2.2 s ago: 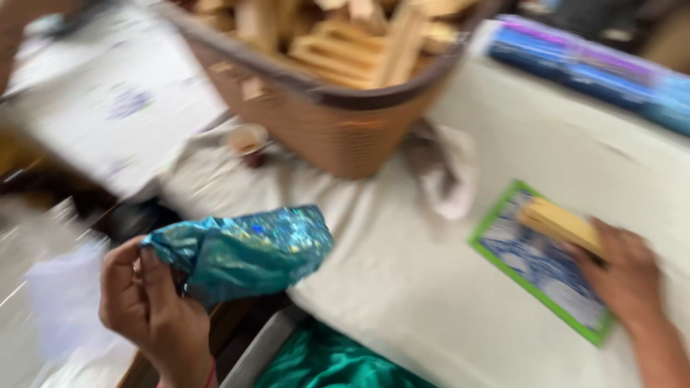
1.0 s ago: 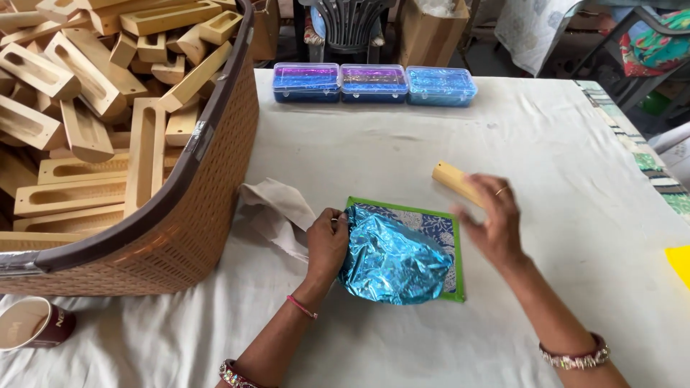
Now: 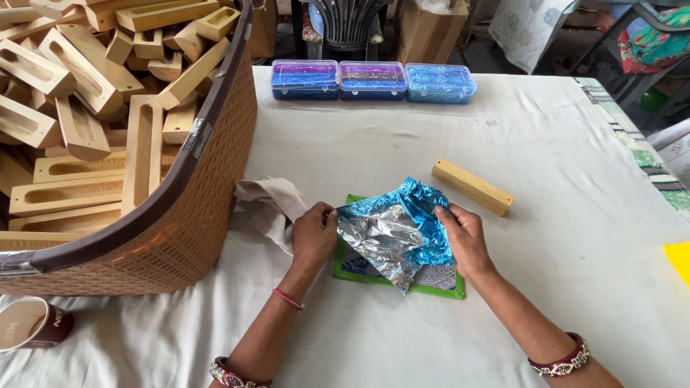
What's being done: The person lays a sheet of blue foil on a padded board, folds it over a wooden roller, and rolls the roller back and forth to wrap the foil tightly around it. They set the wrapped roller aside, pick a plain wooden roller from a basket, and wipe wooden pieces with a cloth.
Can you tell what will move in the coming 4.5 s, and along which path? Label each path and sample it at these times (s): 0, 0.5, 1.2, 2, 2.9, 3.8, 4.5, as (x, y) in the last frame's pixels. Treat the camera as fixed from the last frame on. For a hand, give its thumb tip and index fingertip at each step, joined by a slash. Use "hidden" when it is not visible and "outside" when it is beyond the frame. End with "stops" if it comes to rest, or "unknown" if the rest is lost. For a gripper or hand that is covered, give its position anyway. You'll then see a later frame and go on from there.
blue and silver foil sheet: (396, 232) (397, 255) (384, 240) (399, 275) (419, 287) (417, 281) (428, 317)
left hand: (335, 210)/(335, 215) (384, 230)/(370, 207) (356, 222)/(351, 227) (362, 232)/(357, 231) (386, 246)/(382, 244) (373, 253)/(373, 250) (427, 266)/(405, 209)
right hand: (436, 208)/(425, 210) (419, 224)/(409, 227) (404, 246)/(404, 223) (425, 237)/(414, 223) (397, 251)/(401, 235) (454, 199)/(459, 197) (429, 212)/(428, 208)

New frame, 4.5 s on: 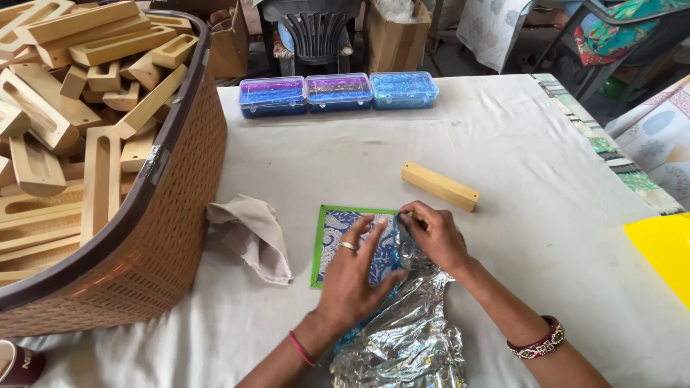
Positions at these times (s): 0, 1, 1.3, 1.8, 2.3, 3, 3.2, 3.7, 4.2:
blue and silver foil sheet: (408, 321) (385, 299) (384, 300) (383, 294) (390, 296) (372, 288) (376, 290) (378, 294) (380, 295)
left hand: (402, 271)/(375, 216) (321, 222)/(324, 224) (319, 223)/(321, 222) (303, 216)/(300, 209) (355, 251)/(353, 228) (332, 235)/(322, 208) (331, 235)/(320, 210) (369, 254)/(370, 234) (362, 250)/(353, 229)
right hand: (402, 216)/(401, 212) (429, 209)/(429, 203) (416, 216)/(418, 209) (372, 281)/(371, 228) (374, 277)/(375, 230) (356, 293)/(349, 264) (358, 300)/(348, 257) (362, 299)/(358, 251) outside/(365, 335)

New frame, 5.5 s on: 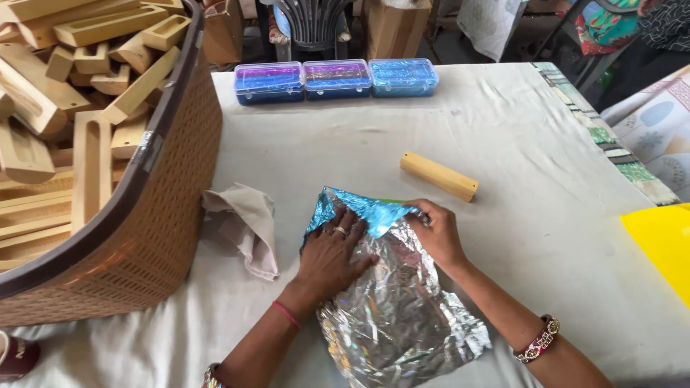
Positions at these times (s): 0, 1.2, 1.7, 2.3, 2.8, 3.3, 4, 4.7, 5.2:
blue and silver foil sheet: (390, 286) (386, 256) (384, 279) (378, 285) (379, 283) (379, 297) (394, 287) (385, 287) (387, 282)
left hand: (376, 258)/(360, 223) (388, 294)/(390, 273) (366, 313)/(377, 279) (322, 289)/(333, 279) (340, 314)/(321, 314) (343, 350)/(318, 284) (394, 312)/(387, 265) (392, 315)/(369, 255) (365, 287)/(331, 239)
right hand: (407, 220)/(403, 206) (430, 222)/(424, 211) (435, 304)/(429, 301) (432, 311)/(428, 307) (421, 329)/(417, 306) (402, 314)/(395, 256) (414, 268)/(420, 231) (374, 272)/(377, 232) (382, 267)/(391, 224)

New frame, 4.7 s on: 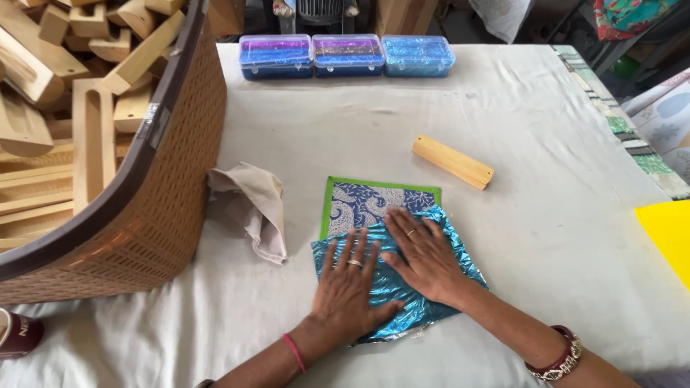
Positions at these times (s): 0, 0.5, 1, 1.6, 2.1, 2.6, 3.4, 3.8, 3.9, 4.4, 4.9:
blue and silver foil sheet: (395, 274) (397, 268) (422, 270) (392, 272) (402, 268) (394, 271) (403, 268) (403, 269) (403, 269) (400, 269) (395, 268)
left hand: (402, 302)/(378, 240) (376, 274)/(341, 223) (547, 376)/(543, 311) (391, 273)/(375, 232) (400, 285)/(381, 233) (399, 288)/(379, 235) (400, 285)/(379, 233) (400, 285)/(380, 233) (401, 283)/(380, 231) (398, 284)/(377, 234) (395, 281)/(374, 231)
right hand: (383, 258)/(387, 216) (391, 252)/(401, 208) (399, 260)/(399, 213) (389, 256)/(397, 213) (456, 247)/(471, 208) (397, 269)/(401, 222) (436, 196)/(433, 194) (454, 187)/(454, 177) (447, 200)/(450, 179) (451, 236)/(468, 204) (401, 278)/(401, 232)

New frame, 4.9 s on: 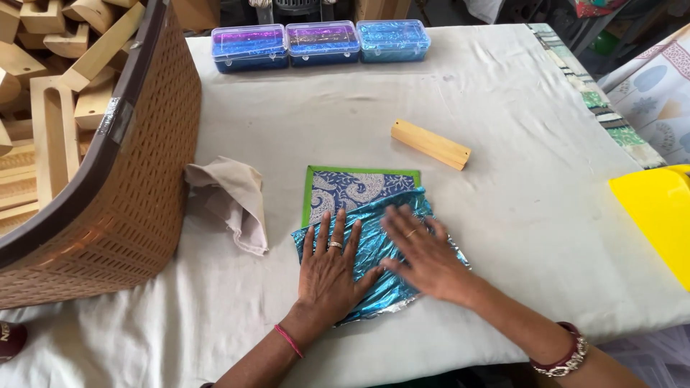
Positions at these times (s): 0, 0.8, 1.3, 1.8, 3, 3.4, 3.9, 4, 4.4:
blue and silver foil sheet: (378, 255) (383, 261) (403, 261) (410, 263) (409, 268) stops
left hand: (378, 268)/(356, 220) (370, 257)/(349, 214) (345, 236)/(311, 198) (366, 256)/(328, 222) (399, 295)/(388, 252) (340, 243)/(314, 219) (381, 232)/(347, 210) (380, 233)/(351, 214) (347, 241)/(341, 246)
right hand: (384, 265)/(383, 219) (381, 217)/(380, 202) (433, 234)/(436, 238) (447, 240)/(447, 243) (379, 230)/(371, 199) (376, 227)/(371, 194) (382, 228)/(380, 209) (380, 227)/(377, 205) (376, 228)/(371, 196)

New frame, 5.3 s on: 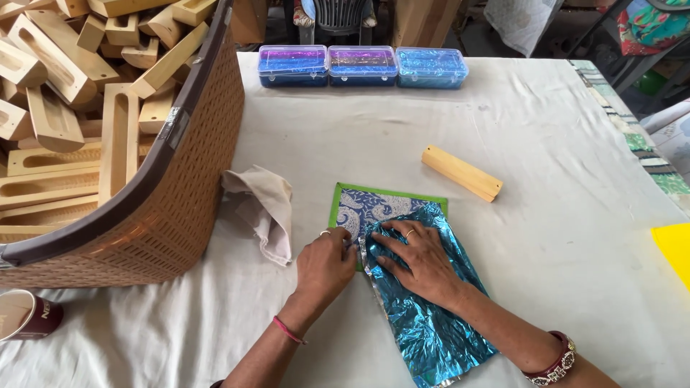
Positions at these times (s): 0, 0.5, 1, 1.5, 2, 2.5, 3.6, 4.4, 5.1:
left hand: (355, 246)/(347, 239) (370, 246)/(363, 239) (367, 243)/(365, 227) (373, 251)/(369, 226) (365, 237)/(360, 226) (368, 243)/(368, 227) (354, 235)/(359, 227) (361, 245)/(360, 225) (351, 240)/(354, 219)
right hand: (379, 260)/(375, 235) (384, 253)/(384, 233) (384, 256)/(383, 227) (385, 257)/(389, 232) (383, 259)/(385, 234) (383, 259)/(384, 235) (382, 273)/(362, 257) (379, 278)/(365, 261) (377, 262)/(372, 231)

